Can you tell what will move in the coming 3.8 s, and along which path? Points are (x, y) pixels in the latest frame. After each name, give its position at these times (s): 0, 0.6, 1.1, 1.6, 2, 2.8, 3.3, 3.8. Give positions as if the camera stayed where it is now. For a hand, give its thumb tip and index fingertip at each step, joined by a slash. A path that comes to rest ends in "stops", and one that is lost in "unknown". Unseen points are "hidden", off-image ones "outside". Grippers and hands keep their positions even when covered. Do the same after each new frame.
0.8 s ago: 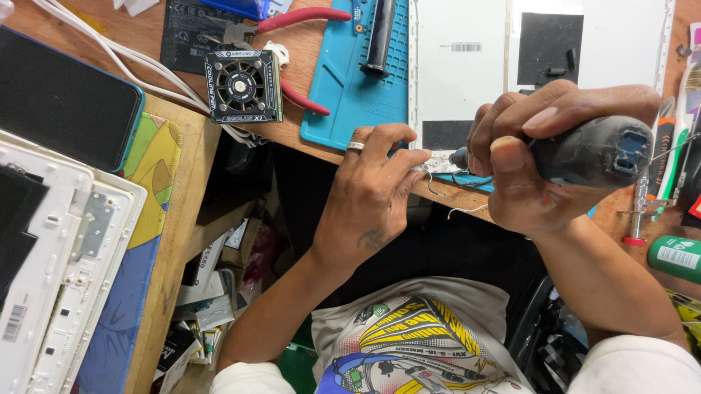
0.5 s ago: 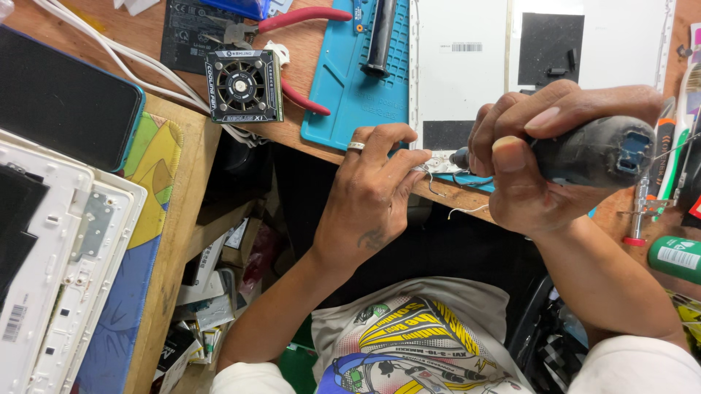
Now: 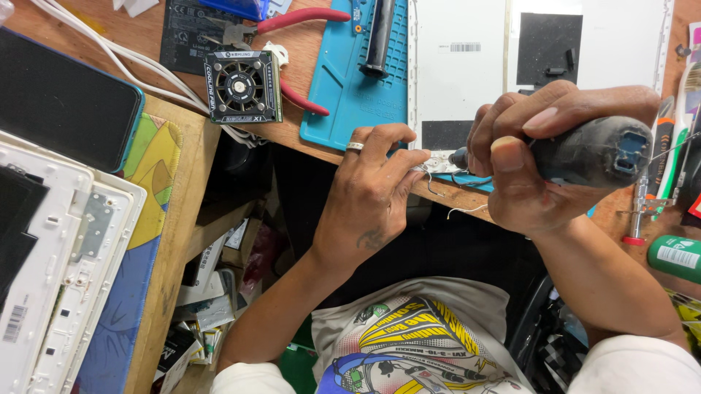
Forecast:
dark grey rotary tool: (568, 154) (569, 155) (567, 156) (565, 157) (566, 156) (562, 165) (551, 163) (553, 160)
right hand: (503, 142)/(553, 116) (502, 145)/(553, 116) (502, 145)/(550, 116) (501, 148)/(550, 119) (501, 148)/(548, 120) (496, 158)/(547, 125) (491, 157)/(538, 124) (490, 155)/(538, 122)

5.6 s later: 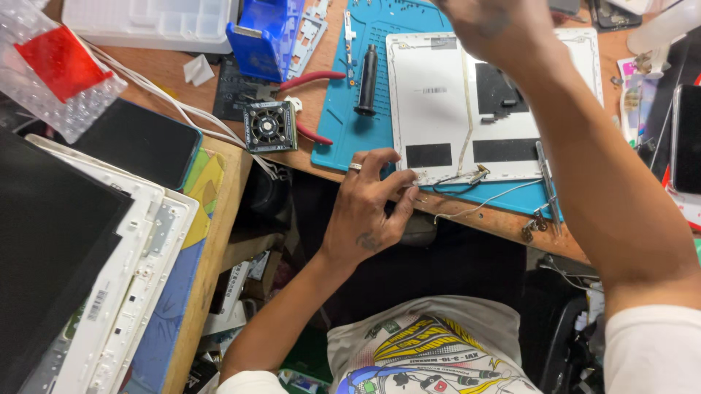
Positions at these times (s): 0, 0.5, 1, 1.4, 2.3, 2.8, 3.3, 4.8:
green and white toothbrush: (646, 115) (646, 115) (646, 115) (646, 115) (646, 115) outside outside (485, 172)
left hand: (412, 191)/(410, 178) (405, 181)/(407, 166) (381, 175)/(394, 156) (377, 173)/(388, 158) (378, 171)/(390, 160) (376, 171)/(389, 158) (378, 171)/(390, 158) (402, 178)/(403, 168)

